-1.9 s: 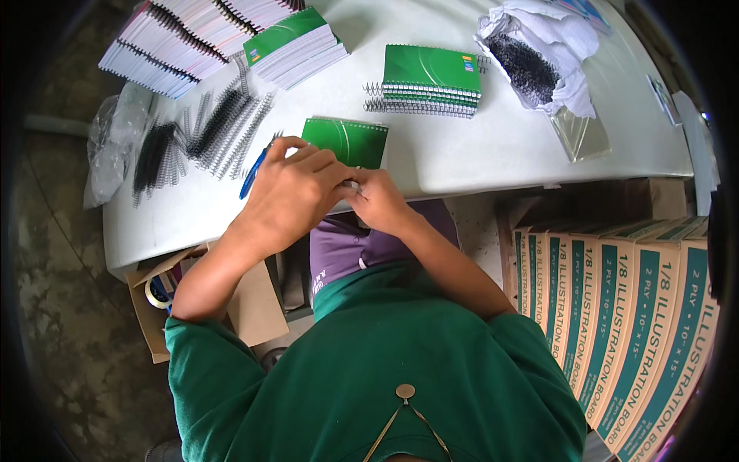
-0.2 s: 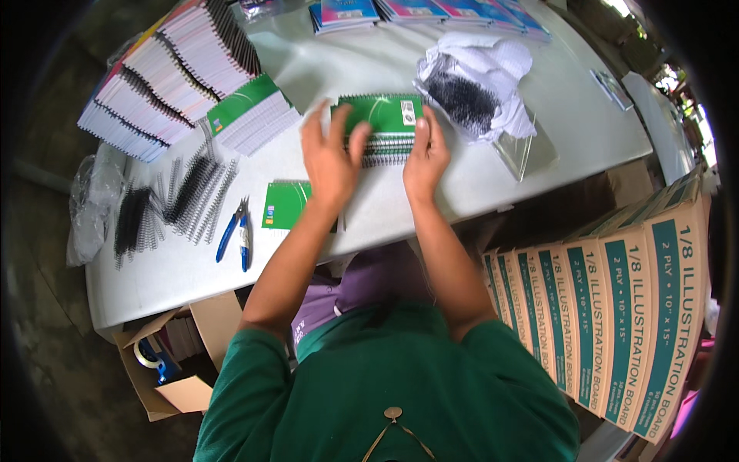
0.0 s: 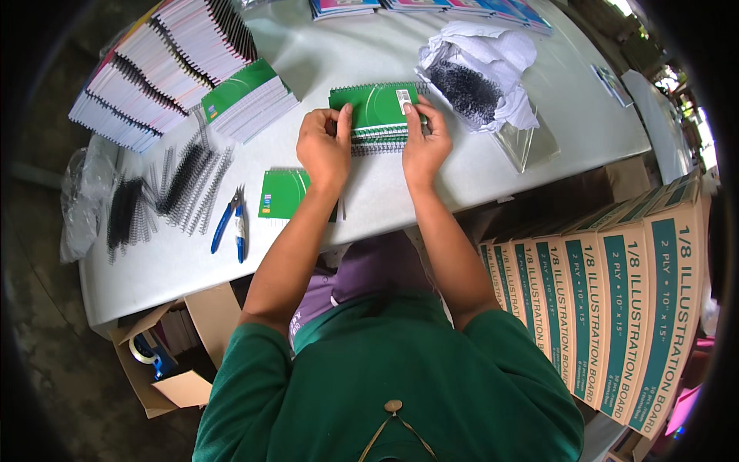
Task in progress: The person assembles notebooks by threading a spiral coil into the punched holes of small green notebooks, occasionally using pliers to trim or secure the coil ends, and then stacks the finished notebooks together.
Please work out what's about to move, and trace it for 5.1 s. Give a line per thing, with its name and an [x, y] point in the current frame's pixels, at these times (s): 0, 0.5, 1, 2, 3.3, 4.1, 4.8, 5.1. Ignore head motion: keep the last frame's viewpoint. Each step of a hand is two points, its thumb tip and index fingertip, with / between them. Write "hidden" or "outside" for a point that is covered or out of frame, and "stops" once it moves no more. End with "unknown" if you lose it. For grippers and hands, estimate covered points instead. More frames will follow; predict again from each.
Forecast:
small green notebook: [294, 194] [346, 244] [306, 204] [305, 198] [310, 239] [304, 250] [288, 224] [284, 221]
black spiral coil: hidden hidden hidden [261, 191] [262, 223] [261, 213] [260, 205] [273, 205]
left hand: [343, 108]/[336, 117] [317, 240]/[318, 194] [293, 218]/[285, 188] [261, 189]/[265, 208] [314, 268]/[254, 215] [320, 259]/[248, 200] [343, 281]/[299, 212] [343, 279]/[310, 216]
right hand: [409, 108]/[414, 103] [367, 235]/[354, 245] [330, 209]/[329, 187] [332, 196]/[322, 180] [322, 238]/[305, 229] [309, 248]/[291, 225] [306, 235]/[295, 209] [303, 234]/[290, 211]

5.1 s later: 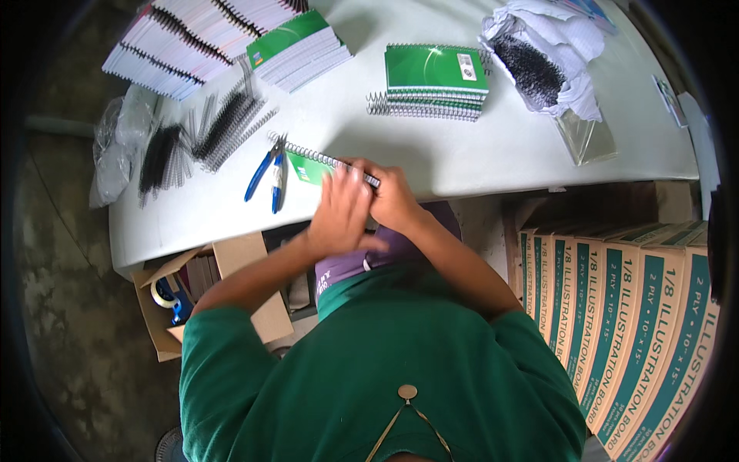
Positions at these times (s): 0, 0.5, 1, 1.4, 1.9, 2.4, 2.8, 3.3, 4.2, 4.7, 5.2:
small green notebook: [328, 172] [329, 174] [341, 187] [346, 193] [449, 52] [433, 65] [432, 66] [440, 69] stops
black spiral coil: [318, 156] [316, 160] [336, 165] [339, 168] [459, 72] [435, 89] [435, 91] [439, 94] [431, 91] stops
left hand: [381, 243]/[357, 172] [362, 178]/[378, 160] [358, 182]/[371, 164] [359, 187]/[366, 169] [416, 81]/[411, 57] [376, 68]/[377, 78] [379, 71]/[384, 61] [383, 69]/[394, 73] [297, 48]/[292, 39] [294, 44]/[283, 37] [276, 16]/[262, 22]
right hand: [347, 189]/[336, 164] [349, 182]/[348, 170] [344, 183]/[348, 178] [346, 187]/[348, 180] [494, 90]/[478, 62] [476, 74]/[490, 65] [477, 69]/[481, 63] [481, 84]/[489, 71] [422, 135]/[430, 103] unknown

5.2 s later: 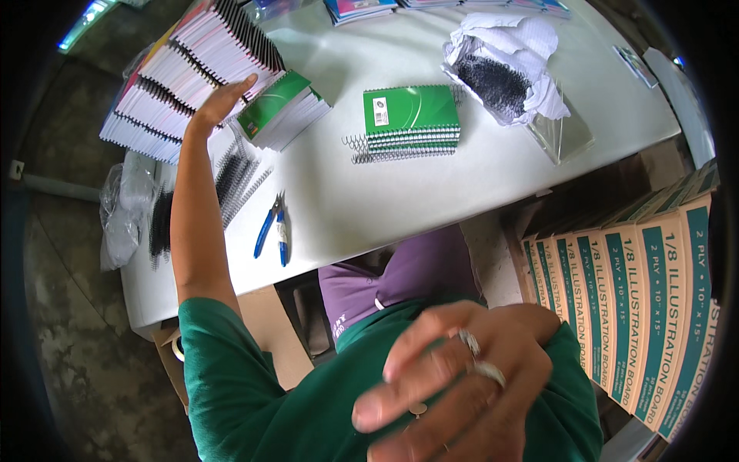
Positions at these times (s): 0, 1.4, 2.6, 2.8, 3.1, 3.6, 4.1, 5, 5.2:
small green notebook: [273, 102] [306, 113] [313, 102] [313, 103] [310, 105] [387, 201] [378, 199] [376, 192] [375, 192]
stack of unbound green notebooks: [284, 111] [312, 126] stops
left hand: [259, 78]/[246, 83] [301, 147]/[301, 127] [314, 134]/[297, 112] [311, 134]/[299, 113] [302, 133]/[305, 107] [359, 249]/[355, 206] [337, 208]/[332, 179] [314, 191]/[317, 210] [314, 188]/[323, 211]
right hand: outside [383, 273]/[371, 269] [392, 200]/[383, 196] [392, 201]/[383, 198] [391, 201]/[382, 196] [408, 188]/[397, 166] [387, 199]/[379, 175] stops

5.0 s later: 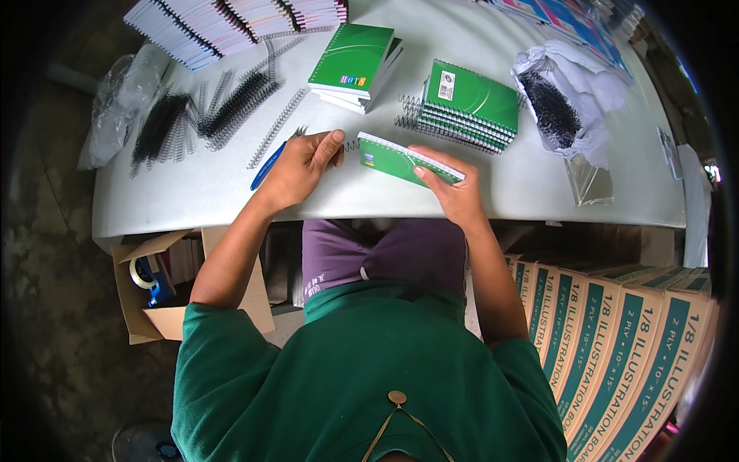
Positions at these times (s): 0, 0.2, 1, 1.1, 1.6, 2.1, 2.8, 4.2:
small green notebook: [408, 162] [407, 161] [391, 180] [393, 187] [378, 203] [378, 212] [372, 197] [360, 189]
black spiral coil: [344, 146] [350, 148] [331, 155] [329, 156] [289, 157] [326, 178] [342, 171] [359, 174]
left hand: [342, 138]/[335, 159] [345, 135]/[342, 162] [378, 199]/[355, 127] [376, 237]/[361, 172] [369, 225]/[318, 155] [375, 224]/[297, 150] [376, 258]/[359, 187] [395, 207]/[405, 181]
right hand: [419, 169]/[413, 149] [419, 169]/[412, 149] [405, 188]/[401, 165] [403, 196]/[399, 172] [388, 210]/[381, 192] [384, 211]/[377, 191] [379, 212]/[369, 184] [373, 195]/[372, 183]

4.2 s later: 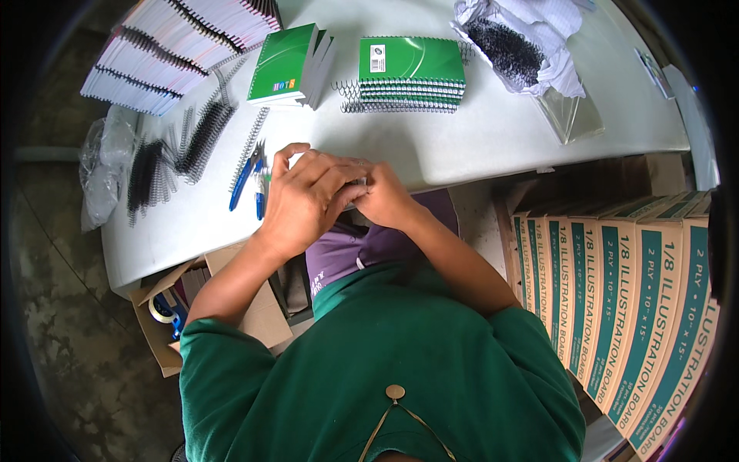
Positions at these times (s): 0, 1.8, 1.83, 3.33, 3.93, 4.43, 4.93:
small green notebook: [323, 185] [405, 7] [416, 25] [411, 54] stops
black spiral coil: [312, 171] outside [398, 5] [401, 28] stops
left hand: [355, 193]/[356, 166] [416, 42]/[407, 16] [426, 55]/[421, 28] [279, 82]/[278, 60] [265, 57]/[260, 62] [266, 58]/[267, 56] [199, 88]/[207, 82]
right hand: [337, 187]/[334, 176] [495, 62]/[505, 47] [491, 62]/[501, 49] [355, 152]/[344, 144] [304, 79]/[318, 56] [265, 55]/[299, 66] [303, 85]/[297, 30]

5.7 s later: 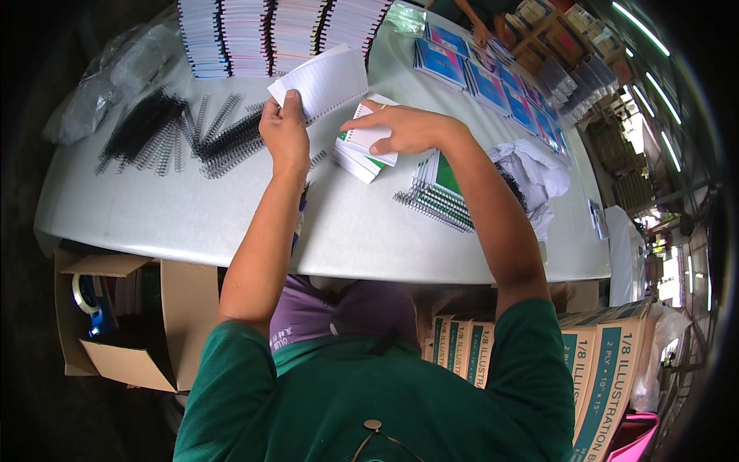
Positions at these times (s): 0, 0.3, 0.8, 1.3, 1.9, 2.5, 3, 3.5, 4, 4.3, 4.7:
small green notebook: [372, 129] [384, 130] [382, 131] [389, 129] [385, 133] [420, 118] [470, 213] [401, 235] [411, 234] [402, 227] [395, 236]
left hand: [294, 91]/[296, 89] [296, 91]/[297, 88] [298, 92]/[300, 90] [298, 93]/[301, 91] [293, 92]/[297, 90] [333, 99]/[327, 88] [391, 237]/[357, 184] [358, 238]/[357, 219] [352, 237]/[361, 191] [348, 228]/[342, 194] [302, 159]/[298, 143]
right hand: [380, 154]/[347, 125] [391, 155]/[370, 114] [384, 153]/[363, 123] [397, 131]/[365, 104] [387, 134]/[365, 122] [401, 134]/[399, 134] [410, 227]/[421, 227] [396, 247]/[415, 212] [410, 236]/[410, 218] [411, 235]/[414, 226] [390, 243]/[391, 231]

